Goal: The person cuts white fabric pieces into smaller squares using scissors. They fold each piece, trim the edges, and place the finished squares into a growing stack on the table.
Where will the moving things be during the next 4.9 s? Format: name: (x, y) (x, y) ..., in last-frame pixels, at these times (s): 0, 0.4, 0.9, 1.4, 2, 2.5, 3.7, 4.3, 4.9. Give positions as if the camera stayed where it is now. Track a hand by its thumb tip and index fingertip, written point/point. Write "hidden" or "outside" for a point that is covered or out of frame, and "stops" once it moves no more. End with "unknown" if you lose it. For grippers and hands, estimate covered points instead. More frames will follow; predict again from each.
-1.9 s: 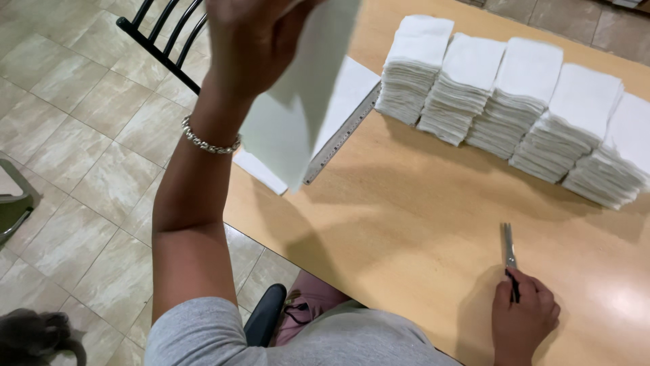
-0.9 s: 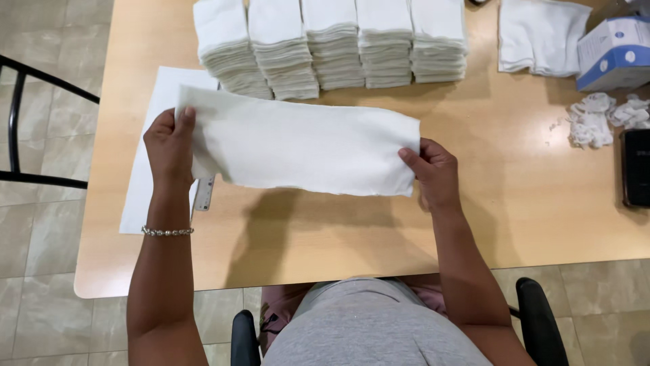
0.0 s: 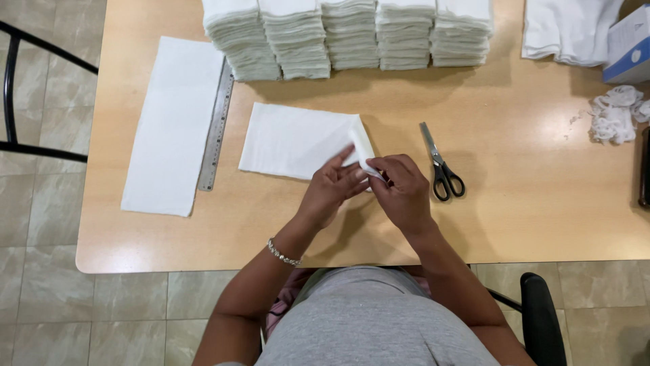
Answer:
white fabric piece: (310, 142) (308, 149) (359, 196) (366, 182) (369, 167) (359, 178) (367, 182) (365, 186) (369, 173)
left hand: (362, 173)/(351, 146) (358, 180)/(350, 138) (385, 158)/(385, 165) (411, 150)/(413, 152) (377, 114)/(379, 120) (398, 137)/(407, 134) (409, 145)/(421, 140) (400, 158)/(401, 157) (406, 173)/(402, 167)
right hand: (372, 170)/(370, 161) (373, 177)/(387, 144) (395, 166)/(397, 160) (413, 150)/(414, 142) (383, 212)/(377, 219) (408, 156)/(411, 150) (420, 155)/(431, 157) (428, 151)/(435, 150) (412, 158)/(417, 159)

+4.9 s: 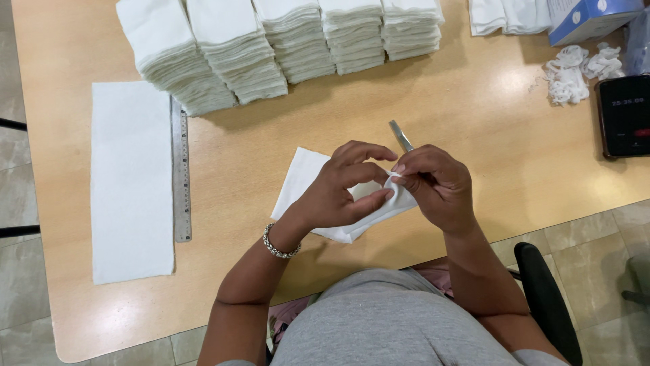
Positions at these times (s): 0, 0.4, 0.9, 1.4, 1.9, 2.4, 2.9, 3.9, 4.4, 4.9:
white fabric piece: (355, 198) (368, 207) (364, 205) (376, 203) (372, 203) (374, 206) (398, 212) (317, 178) (308, 177) (310, 176)
left hand: (393, 191)/(388, 187) (397, 218)/(374, 213) (388, 219)/(373, 218) (367, 231)/(361, 227) (354, 221)/(350, 212) (367, 234)/(360, 196) (423, 182)/(419, 171) (162, 144)/(163, 171) (195, 191)/(201, 204) (213, 186)/(198, 185)
right hand: (396, 172)/(401, 173) (400, 178)/(403, 178) (407, 182)/(412, 182) (432, 169)/(443, 169) (437, 167)/(450, 168) (427, 177)/(438, 178) (443, 170)/(445, 158) (437, 158)/(447, 148) (395, 137)/(402, 131) (389, 132)/(390, 126)

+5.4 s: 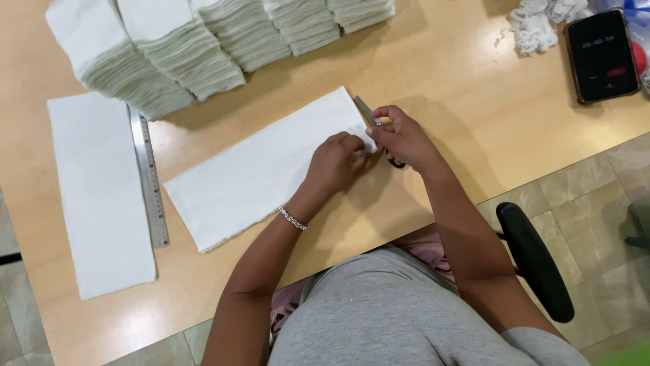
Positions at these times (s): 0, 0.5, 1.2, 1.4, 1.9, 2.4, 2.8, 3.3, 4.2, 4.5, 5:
black-handled scissors: (377, 125) (377, 125) (377, 125) (377, 125) (377, 125) (377, 125) (381, 134) (403, 173) (388, 167) stops
left hand: (364, 158)/(360, 149) (364, 153)/(358, 150) (357, 147)/(354, 148) (354, 146)/(353, 148) (361, 157)/(355, 147) (355, 149)/(353, 147) (356, 151)/(355, 148) (357, 151)/(357, 148) (367, 166)/(359, 141) (369, 162)/(359, 143) (361, 157)/(359, 151)
right hand: (372, 133)/(374, 117) (369, 155)/(377, 135) (368, 151)/(380, 145) (371, 152)/(382, 145) (369, 152)/(380, 148) (375, 155)/(383, 150) (398, 160)/(402, 143) (393, 195)/(397, 185) (401, 174)/(374, 182) stops

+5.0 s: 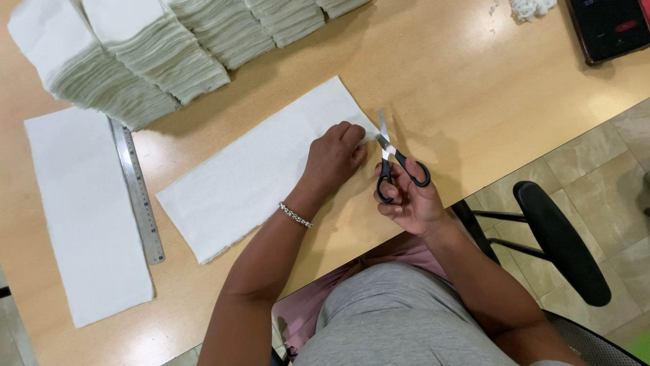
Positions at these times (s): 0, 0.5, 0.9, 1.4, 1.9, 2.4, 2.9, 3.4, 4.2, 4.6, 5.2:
black-handled scissors: (391, 151) (388, 150) (383, 146) (380, 136) (376, 123) (373, 117) (370, 119) (374, 116) (399, 116) (390, 103) (395, 97)
left hand: (361, 145)/(358, 139) (361, 142)/(359, 139) (360, 142)/(360, 139) (358, 145)/(358, 137) (359, 154)/(361, 149) (362, 165)/(362, 160) (364, 130)/(355, 133) (361, 143)/(356, 142) (356, 138)/(354, 134) (355, 139)/(353, 135) (350, 133)/(349, 132)
right hand: (409, 158)/(378, 169) (402, 158)/(378, 167) (397, 155)/(376, 164) (391, 142)/(370, 152) (387, 126)/(374, 142) (381, 122)/(375, 143) (373, 135)/(364, 141) (378, 131)/(364, 136) (358, 142)/(383, 123) (357, 133)/(378, 113) (359, 131)/(378, 113)

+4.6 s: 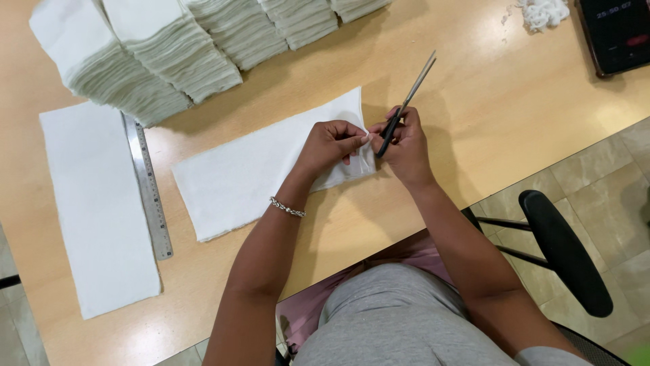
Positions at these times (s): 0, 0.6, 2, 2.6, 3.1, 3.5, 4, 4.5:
black-handled scissors: (404, 106) (408, 102) (386, 60) (392, 80) stops
white fabric piece: (273, 167) (275, 163) (316, 140) (317, 135) (309, 179) stops
left hand: (367, 140)/(364, 137) (363, 135)/(361, 133) (116, 165)/(112, 163) (348, 168)/(329, 145) (325, 193)/(303, 201) (281, 156)/(278, 146) (285, 152)/(286, 145) (287, 152)/(284, 147)
right hand: (369, 135)/(391, 115) (371, 133)/(391, 116) (341, 107)/(363, 73) (393, 118)/(417, 77) (338, 132)/(337, 113) (335, 142)/(338, 136) (333, 142)/(330, 134) (311, 150)/(303, 132)

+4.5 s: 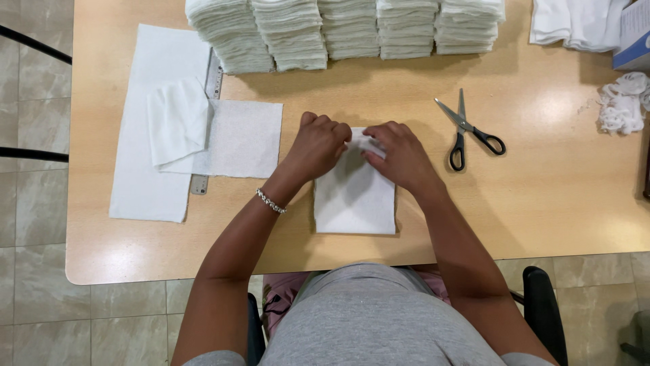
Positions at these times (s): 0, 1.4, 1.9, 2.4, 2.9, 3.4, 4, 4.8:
black-handled scissors: (464, 125) (464, 125) (464, 125) (464, 125) (464, 125) (463, 123) (464, 129) (429, 182)
white fabric piece: (355, 181) (354, 177) (352, 177) (354, 174) (351, 174) (363, 141) (353, 127) (357, 119)
left hand: (344, 147)/(343, 141) (322, 145)/(319, 146) (320, 145)/(318, 145) (316, 146)/(312, 146) (307, 151)/(299, 143) (360, 134)/(350, 118) (400, 161)/(395, 144) (398, 138)/(394, 138)
right hand: (366, 154)/(366, 135) (382, 140)/(388, 137) (383, 137)/(387, 136) (383, 133)/(386, 132) (379, 129)/(384, 129) (455, 135)/(459, 131) (457, 158)/(480, 139) (442, 195)/(415, 198)

